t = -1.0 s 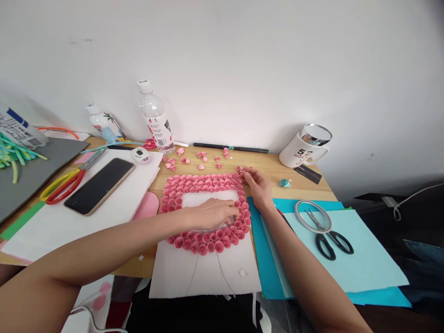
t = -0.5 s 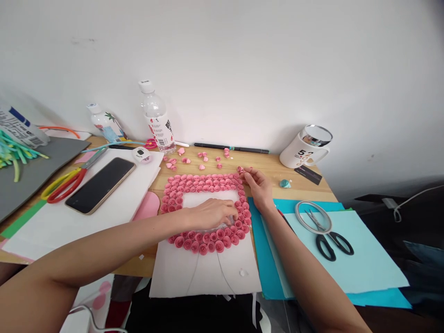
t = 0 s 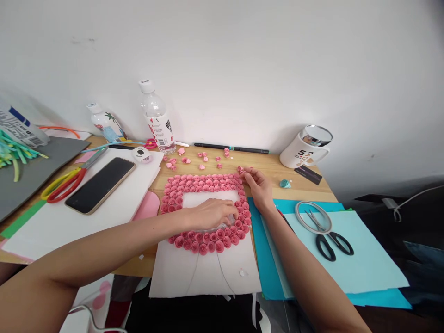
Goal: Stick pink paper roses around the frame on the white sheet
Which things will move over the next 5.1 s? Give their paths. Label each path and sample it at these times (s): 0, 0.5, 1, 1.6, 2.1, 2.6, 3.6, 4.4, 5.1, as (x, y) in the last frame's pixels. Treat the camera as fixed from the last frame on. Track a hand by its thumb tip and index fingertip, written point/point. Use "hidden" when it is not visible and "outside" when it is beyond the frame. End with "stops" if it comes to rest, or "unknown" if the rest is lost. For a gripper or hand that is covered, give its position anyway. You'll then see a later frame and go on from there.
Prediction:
left hand: (227, 218)/(233, 225) (227, 218)/(233, 226) (226, 221)/(229, 227) (233, 218)/(233, 225) (234, 218)/(230, 225) (233, 216)/(230, 226) (232, 217)/(232, 225) (219, 219)/(226, 221) (215, 215)/(220, 217)
right hand: (246, 172)/(244, 171) (245, 173)/(244, 171) (246, 173)/(244, 171) (245, 172)/(243, 171) (245, 173)/(244, 171) (246, 173)/(244, 171) (246, 173)/(244, 171) (247, 172)/(245, 171) (242, 215)/(228, 221)

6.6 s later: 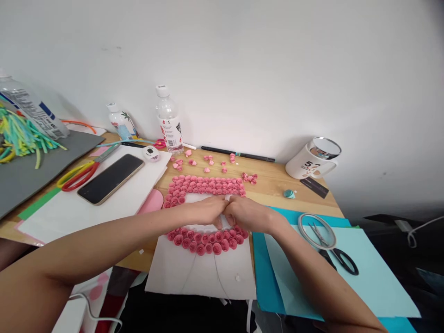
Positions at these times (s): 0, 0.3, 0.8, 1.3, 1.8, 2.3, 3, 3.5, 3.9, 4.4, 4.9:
white tape backing strip: hidden hidden hidden hidden (233, 218) (234, 220) (234, 222) (215, 222) (201, 211) (203, 279) (209, 277)
left hand: (219, 228)/(228, 221) (221, 230)/(229, 221) (220, 229)/(229, 222) (220, 230)/(227, 221) (227, 226)/(228, 230) (227, 226)/(232, 227) (224, 225)/(226, 229) (210, 218)/(210, 222) (197, 205)/(195, 206) (207, 235)/(209, 236) (186, 250)/(196, 230)
right hand: (241, 220)/(234, 228) (243, 217)/(234, 224) (241, 218)/(234, 226) (242, 219)/(234, 226) (244, 207)/(238, 213) (242, 208)/(238, 215) (244, 208)/(239, 214) (245, 212)/(234, 218) (245, 215)/(234, 218) (242, 214)/(230, 216) (245, 215)/(228, 213)

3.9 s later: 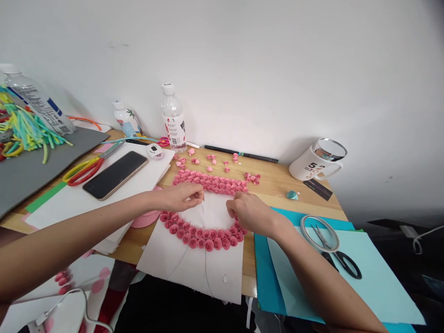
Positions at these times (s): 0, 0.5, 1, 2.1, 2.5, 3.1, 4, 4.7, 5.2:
white tape backing strip: (203, 208) (203, 274) (208, 273) stops
left hand: (200, 202)/(197, 204) (210, 231)/(211, 233) (188, 246)/(198, 227) (189, 219)/(192, 227) (193, 220)/(192, 224) (190, 223)/(193, 226) (187, 223)/(189, 226) (185, 225)/(193, 226) (187, 226)/(192, 227)

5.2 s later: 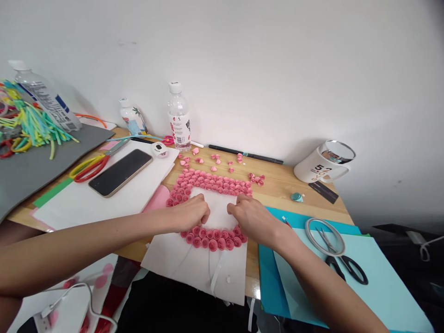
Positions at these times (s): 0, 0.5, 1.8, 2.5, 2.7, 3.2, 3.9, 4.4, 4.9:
left hand: (191, 225)/(197, 226) (192, 224)/(195, 226) (194, 218)/(197, 225) (181, 210)/(190, 213) (187, 202)/(190, 205) (206, 189)/(202, 193) (185, 201)/(181, 203) (186, 200)/(183, 204) (182, 204)/(183, 206)

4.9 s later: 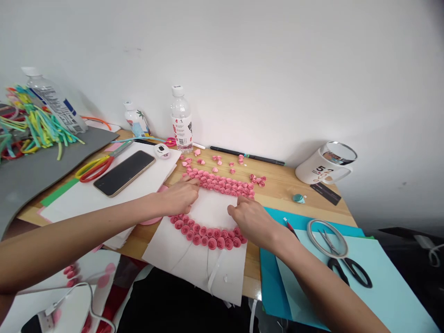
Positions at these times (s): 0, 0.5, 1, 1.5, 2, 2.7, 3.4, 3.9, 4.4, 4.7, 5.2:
left hand: (184, 204)/(185, 206) (189, 200)/(184, 204) (189, 199)/(185, 202) (189, 198)/(185, 203) (187, 198)/(185, 205) (183, 197)/(184, 206) (182, 197)/(184, 206) (184, 197)/(184, 207) (186, 198)/(185, 207) (189, 188)/(195, 192) (179, 170)/(184, 172)
right hand: (248, 220)/(238, 221) (248, 220)/(239, 222) (248, 221)/(238, 221) (248, 221)/(238, 221) (248, 221)/(238, 221) (248, 221)/(238, 221) (247, 221)/(238, 222) (247, 221)/(237, 221) (248, 220)/(239, 222) (247, 220)/(238, 223) (212, 201)/(205, 197)

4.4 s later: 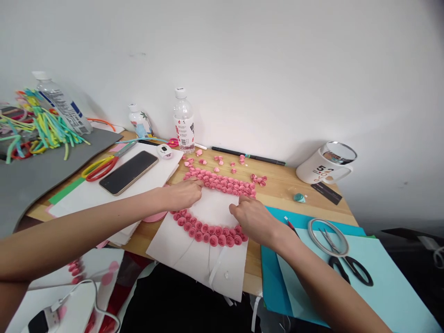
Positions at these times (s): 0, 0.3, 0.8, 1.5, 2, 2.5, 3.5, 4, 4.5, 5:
left hand: (188, 197)/(187, 205) (191, 187)/(197, 191) (181, 169)/(186, 171) (179, 172)/(183, 172) (180, 172)/(185, 171) (181, 173)/(184, 174) stops
right hand: (249, 218)/(240, 220) (248, 218)/(240, 221) (214, 199)/(207, 196) (203, 200)/(197, 192) (204, 197)/(195, 193) (198, 197)/(197, 200) (197, 205)/(195, 209) stops

